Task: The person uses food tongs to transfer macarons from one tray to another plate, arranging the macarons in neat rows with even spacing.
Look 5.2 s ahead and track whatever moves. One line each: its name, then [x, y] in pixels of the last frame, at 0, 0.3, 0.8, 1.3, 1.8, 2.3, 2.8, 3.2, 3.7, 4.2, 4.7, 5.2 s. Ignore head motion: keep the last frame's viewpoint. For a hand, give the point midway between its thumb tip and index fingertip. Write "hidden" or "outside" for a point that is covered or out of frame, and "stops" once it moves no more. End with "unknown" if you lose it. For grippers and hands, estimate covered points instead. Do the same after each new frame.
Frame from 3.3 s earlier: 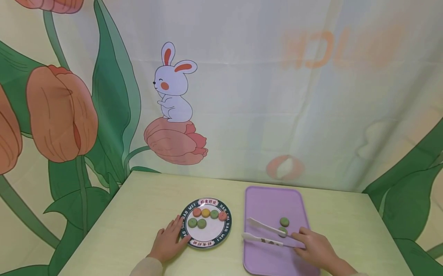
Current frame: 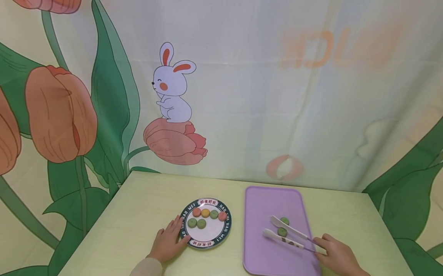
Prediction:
white food tongs: [295, 235] [296, 235] [298, 236] [302, 237] [303, 238] [305, 238] [306, 239] [306, 240] [305, 236] [302, 232] [297, 230] [292, 229]
green macaron: [282, 232] [282, 232] [282, 232] [282, 232] [282, 232] [282, 232] [283, 231] [283, 231] [282, 226] [279, 222] [274, 221] [269, 220]
right hand: [298, 236] [299, 236] [301, 237] [304, 239] [306, 240] [307, 241] [307, 241] [308, 240] [307, 237] [304, 233] [300, 231] [295, 230]

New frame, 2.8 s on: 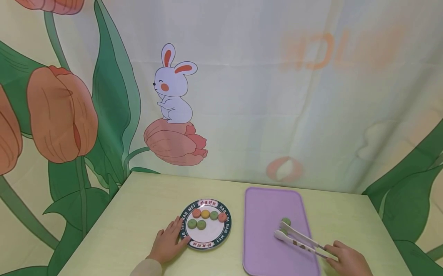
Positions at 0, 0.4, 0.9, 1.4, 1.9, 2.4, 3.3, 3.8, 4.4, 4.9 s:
white food tongs: [306, 241] [306, 241] [305, 237] [302, 233] [297, 231] [292, 230] [281, 229] [276, 228] [269, 229] [263, 228]
green macaron: [283, 232] [283, 232] [282, 227] [279, 223] [274, 222] [269, 221] [258, 221] [253, 221] [247, 221] [240, 222]
right hand: [307, 243] [307, 242] [307, 238] [304, 234] [300, 233] [295, 231] [285, 229] [281, 229] [275, 228] [269, 226]

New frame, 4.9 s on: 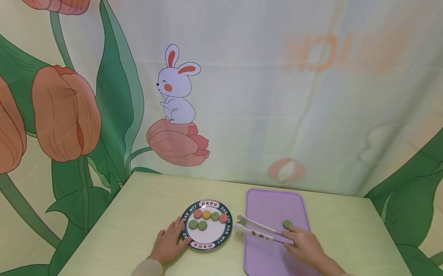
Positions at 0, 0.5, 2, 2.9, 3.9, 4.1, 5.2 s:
white food tongs: [264, 230] [258, 230] [242, 229] [236, 231] [232, 230] stops
green macaron: [241, 223] [235, 224] [220, 225] [214, 227] [212, 226] stops
right hand: [271, 228] [265, 229] [250, 226] [244, 226] [241, 225] stops

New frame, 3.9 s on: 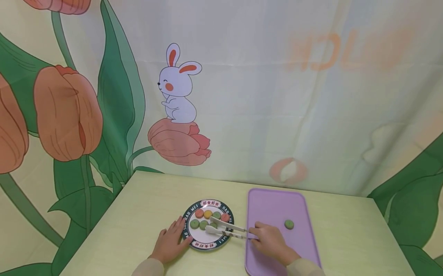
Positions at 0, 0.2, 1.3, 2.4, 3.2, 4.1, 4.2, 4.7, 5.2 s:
white food tongs: [234, 229] [234, 230] [234, 230] [238, 230] [247, 233] [255, 234] [255, 234] [260, 235] [265, 235]
right hand: [243, 225] [243, 225] [242, 225] [248, 225] [256, 227] [263, 229] [264, 230] [268, 231] [271, 231]

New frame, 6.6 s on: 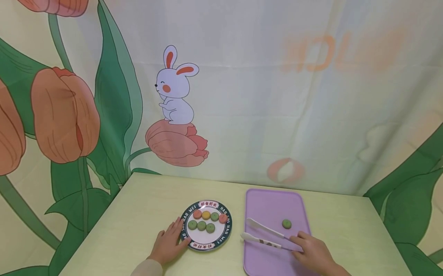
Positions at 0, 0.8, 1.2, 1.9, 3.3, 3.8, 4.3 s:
white food tongs: [272, 235] [278, 234] [281, 233] [286, 234] [297, 231] [300, 230] [303, 230]
right hand: [279, 233] [285, 232] [287, 233] [291, 234] [299, 231] [302, 230] [305, 231]

